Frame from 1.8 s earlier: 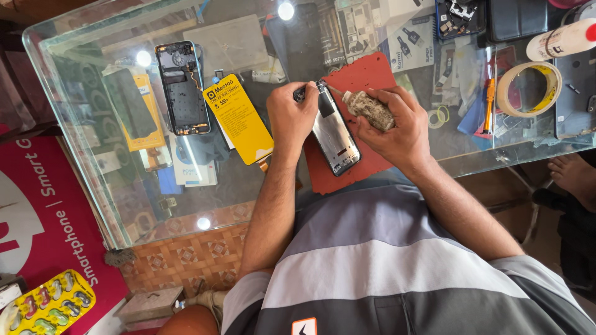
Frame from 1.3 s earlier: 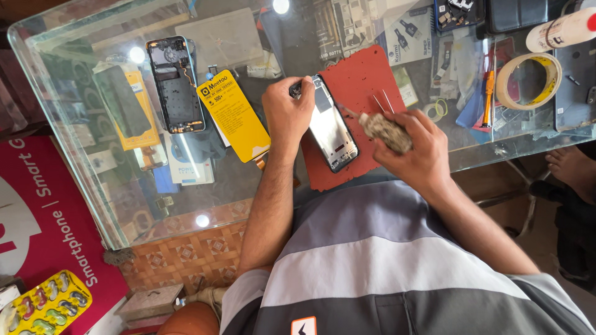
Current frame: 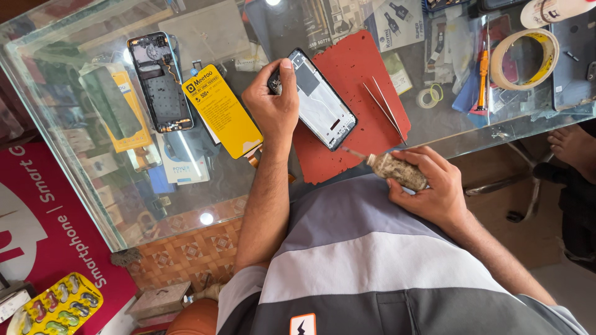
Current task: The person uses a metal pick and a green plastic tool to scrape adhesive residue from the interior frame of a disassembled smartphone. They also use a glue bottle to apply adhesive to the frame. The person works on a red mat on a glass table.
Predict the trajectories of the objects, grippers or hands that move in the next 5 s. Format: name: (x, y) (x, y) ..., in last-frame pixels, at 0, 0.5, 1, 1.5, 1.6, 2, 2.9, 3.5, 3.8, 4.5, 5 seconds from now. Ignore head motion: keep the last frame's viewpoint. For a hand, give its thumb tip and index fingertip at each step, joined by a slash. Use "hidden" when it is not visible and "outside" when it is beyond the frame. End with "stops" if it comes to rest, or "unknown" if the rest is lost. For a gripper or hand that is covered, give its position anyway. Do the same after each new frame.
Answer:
silver and black smartphone frame: (314, 100) (313, 100) (304, 106) (316, 119) (318, 119) (321, 123) (326, 121) stops
crusty glue bottle with nozzle: (398, 171) (419, 147) (483, 37) (469, 36) stops
metal tweezers: (386, 110) (386, 110) (386, 110) (386, 110) (387, 104) (389, 106) (367, 115) (364, 116) (364, 115) (364, 112) (360, 103)
left hand: (287, 62)/(286, 62) (284, 63)/(285, 62) (283, 109)/(264, 87) (321, 140)/(269, 90) (324, 141)/(272, 90) (335, 152)/(288, 117) (344, 147)/(310, 116) (345, 144)/(308, 111) stops
right hand: (393, 179)/(399, 151) (411, 153)/(424, 130) (466, 53)/(512, 24) (400, 107)/(416, 90) (392, 108)/(403, 94) (389, 113)/(395, 108) (379, 141)/(369, 122) (374, 140)/(366, 121) (372, 138)/(366, 122) (369, 131)/(362, 112) (370, 128)/(362, 114)

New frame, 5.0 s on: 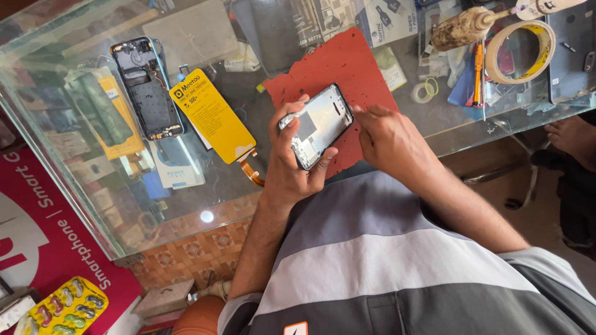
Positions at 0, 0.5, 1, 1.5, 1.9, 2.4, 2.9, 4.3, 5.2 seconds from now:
silver and black smartphone frame: (316, 126) (316, 126) (314, 127) (313, 125) (314, 124) (315, 125) (315, 126) (303, 122) (308, 109)
metal tweezers: (351, 106) (347, 98) (343, 96) (342, 91) (340, 86) (350, 104) (355, 114) (385, 106) (413, 122)
left hand: (337, 149)/(295, 117) (336, 149)/(296, 117) (336, 149)/(295, 116) (335, 147)/(293, 113) (335, 146)/(292, 113) (335, 149)/(295, 118) (336, 149)/(297, 119) (292, 126)/(252, 81) (295, 98)/(274, 73)
right hand: (365, 129)/(356, 114) (360, 124)/(350, 101) (356, 117)/(347, 98) (354, 113)/(345, 94) (355, 110)/(343, 93) (363, 122)/(354, 112) (366, 131)/(354, 109) (382, 111)/(378, 81) (416, 131)/(418, 119)

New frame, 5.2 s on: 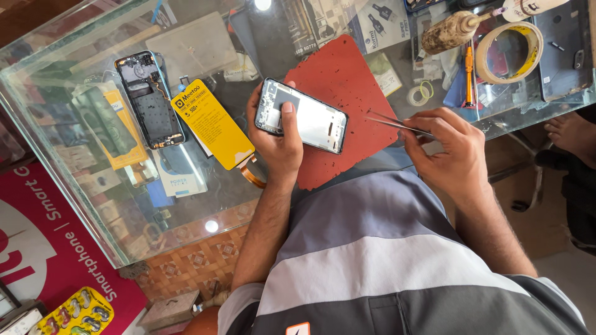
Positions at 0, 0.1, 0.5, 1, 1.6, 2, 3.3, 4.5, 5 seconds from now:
silver and black smartphone frame: (301, 116) (302, 117) (304, 117) (310, 130) (314, 138) (316, 139) (307, 107) (308, 107) (318, 114)
metal tweezers: (400, 125) (402, 125) (393, 130) (387, 152) (381, 153) (375, 151) (384, 149) (370, 149) (374, 154)
left hand: (288, 106)/(267, 83) (289, 106)/(269, 84) (293, 108)/(270, 86) (300, 125)/(261, 99) (305, 132)/(273, 107) (307, 133)/(277, 109) (296, 86)/(276, 64) (299, 85)/(284, 63) (309, 88)/(294, 67)
right hand: (405, 133)/(407, 122) (403, 134)/(407, 124) (382, 130)/(385, 117) (373, 143)/(370, 129) (361, 138)/(363, 129) (360, 139)/(358, 126) (363, 134)/(360, 127) (355, 135)/(355, 128) (353, 137)/(354, 133)

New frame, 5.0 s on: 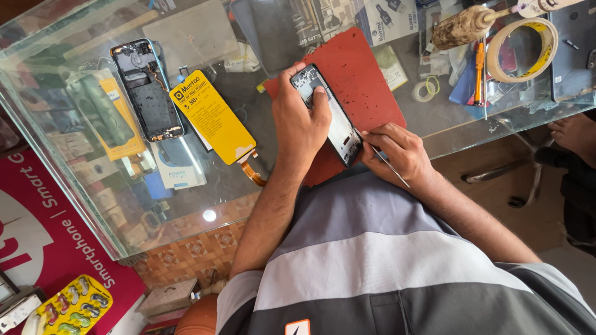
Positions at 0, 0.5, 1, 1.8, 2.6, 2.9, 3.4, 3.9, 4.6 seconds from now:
metal tweezers: (383, 158) (384, 158) (374, 155) (359, 127) (347, 109) (348, 102) stops
right hand: (362, 140)/(363, 135) (362, 139)/(362, 133) (360, 145)/(360, 134) (348, 122)/(346, 113) (331, 97)/(334, 90) (327, 90)/(331, 83) (319, 84)/(320, 71) stops

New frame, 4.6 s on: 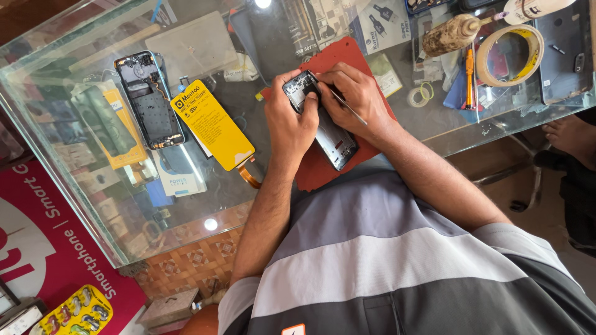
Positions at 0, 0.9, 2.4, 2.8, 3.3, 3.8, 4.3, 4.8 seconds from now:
silver and black smartphone frame: (321, 120) (322, 122) (322, 122) (318, 122) (320, 123) (320, 123) (311, 109) (311, 108)
crusty glue bottle with nozzle: (452, 34) (452, 34) (453, 38) (363, 107) (360, 106) (362, 104) (411, 171) (392, 183)
metal tweezers: (341, 100) (345, 113) (403, 111) stops
left hand: (310, 93)/(300, 72) (311, 94)/(300, 73) (303, 84)/(300, 78) (298, 84)/(298, 79) (301, 86)/(300, 80) (301, 86)/(300, 80) (286, 80)/(286, 72) (283, 82)/(282, 72)
right hand: (315, 86)/(317, 77) (326, 97)/(329, 90) (435, 57)/(473, 34) (358, 117)/(363, 85) (353, 116)/(359, 84) (357, 115)/(362, 84) (403, 180)/(408, 150) (387, 190)/(388, 162)

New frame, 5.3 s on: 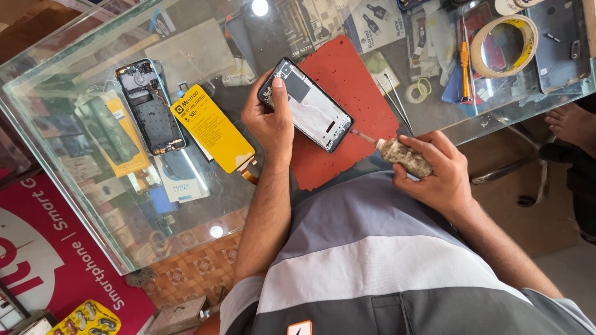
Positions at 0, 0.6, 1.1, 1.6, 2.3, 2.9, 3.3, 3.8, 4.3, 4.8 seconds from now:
silver and black smartphone frame: (306, 104) (310, 117) (316, 122) (321, 128) (321, 128) (322, 125) (323, 126) (322, 124) stops
crusty glue bottle with nozzle: (404, 157) (448, 60) (426, 32) stops
green plastic brush tool: hidden hidden hidden hidden (345, 100) (362, 102) (362, 103) (385, 133) (401, 165) (381, 139)
left hand: (276, 80)/(276, 70) (292, 79)/(291, 73) (306, 82)/(301, 79) (312, 88)/(307, 85) (301, 88)/(300, 85) (304, 86)/(303, 83) (304, 79)/(303, 81) (303, 78)/(303, 82) (304, 78)/(303, 83) (305, 78)/(304, 87)
right hand: (397, 168)/(402, 138) (441, 76)/(479, 42) (521, 11)/outside outside (326, 96)/(308, 84) (336, 97)/(319, 79) (340, 101)/(322, 79) (357, 131)/(337, 105) (374, 158)/(353, 131) (364, 146)/(343, 117)

